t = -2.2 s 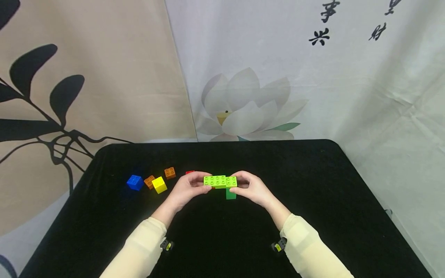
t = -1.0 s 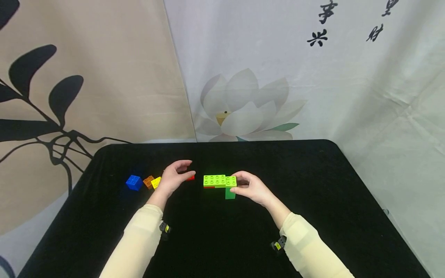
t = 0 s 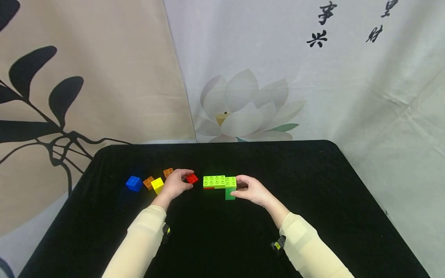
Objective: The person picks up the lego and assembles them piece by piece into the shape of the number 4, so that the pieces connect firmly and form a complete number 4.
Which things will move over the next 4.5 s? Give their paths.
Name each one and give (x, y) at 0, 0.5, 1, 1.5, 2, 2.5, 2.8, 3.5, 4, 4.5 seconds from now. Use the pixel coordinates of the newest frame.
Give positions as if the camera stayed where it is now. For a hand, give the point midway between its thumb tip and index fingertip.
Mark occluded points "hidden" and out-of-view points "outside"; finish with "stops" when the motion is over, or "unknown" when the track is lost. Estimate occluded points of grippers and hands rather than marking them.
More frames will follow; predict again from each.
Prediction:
red lego brick: (192, 178) (192, 180) (196, 178) (194, 170) (206, 166) (223, 171) (227, 174) (231, 179) stops
left hand: (189, 178) (189, 179) (191, 177) (189, 169) (202, 166) (219, 171) (224, 174) (227, 179) stops

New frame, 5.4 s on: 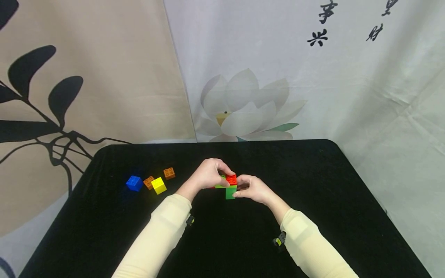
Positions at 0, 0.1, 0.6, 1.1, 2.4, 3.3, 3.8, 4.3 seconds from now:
left hand: (228, 179) (227, 180) (228, 180) (228, 180) (167, 172) (153, 181) stops

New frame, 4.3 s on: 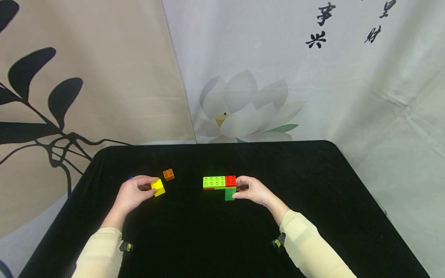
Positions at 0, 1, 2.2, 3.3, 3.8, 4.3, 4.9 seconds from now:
yellow lego brick: (158, 188) (185, 172) (227, 173) (231, 175) stops
left hand: (152, 185) (180, 169) (223, 171) (227, 173) stops

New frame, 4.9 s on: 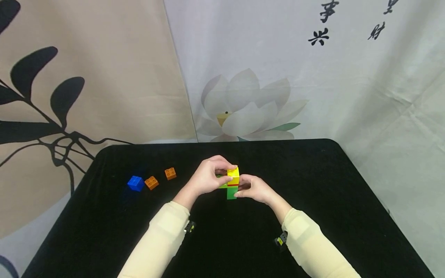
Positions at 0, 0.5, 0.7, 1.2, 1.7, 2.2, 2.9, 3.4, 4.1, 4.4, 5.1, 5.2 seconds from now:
left hand: (230, 174) (230, 174) (230, 174) (230, 174) (222, 170) (177, 167) (134, 167) (126, 170) (129, 177) (131, 178) stops

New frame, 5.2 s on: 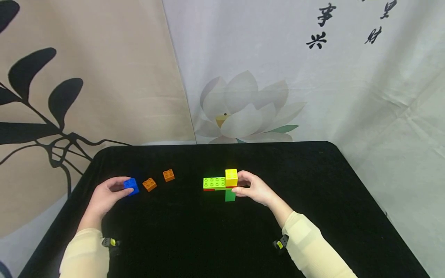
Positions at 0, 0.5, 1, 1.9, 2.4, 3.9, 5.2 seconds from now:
blue lego brick: (131, 186) (140, 181) (169, 178) (205, 175) (209, 176) stops
left hand: (126, 182) (135, 176) (165, 173) (201, 171) (205, 173) stops

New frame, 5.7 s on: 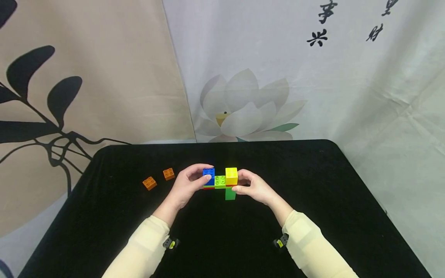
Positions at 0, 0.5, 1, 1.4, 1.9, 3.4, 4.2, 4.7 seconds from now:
left hand: (207, 170) (206, 170) (202, 172) (183, 172) (148, 166) (146, 181) (143, 182) (147, 179)

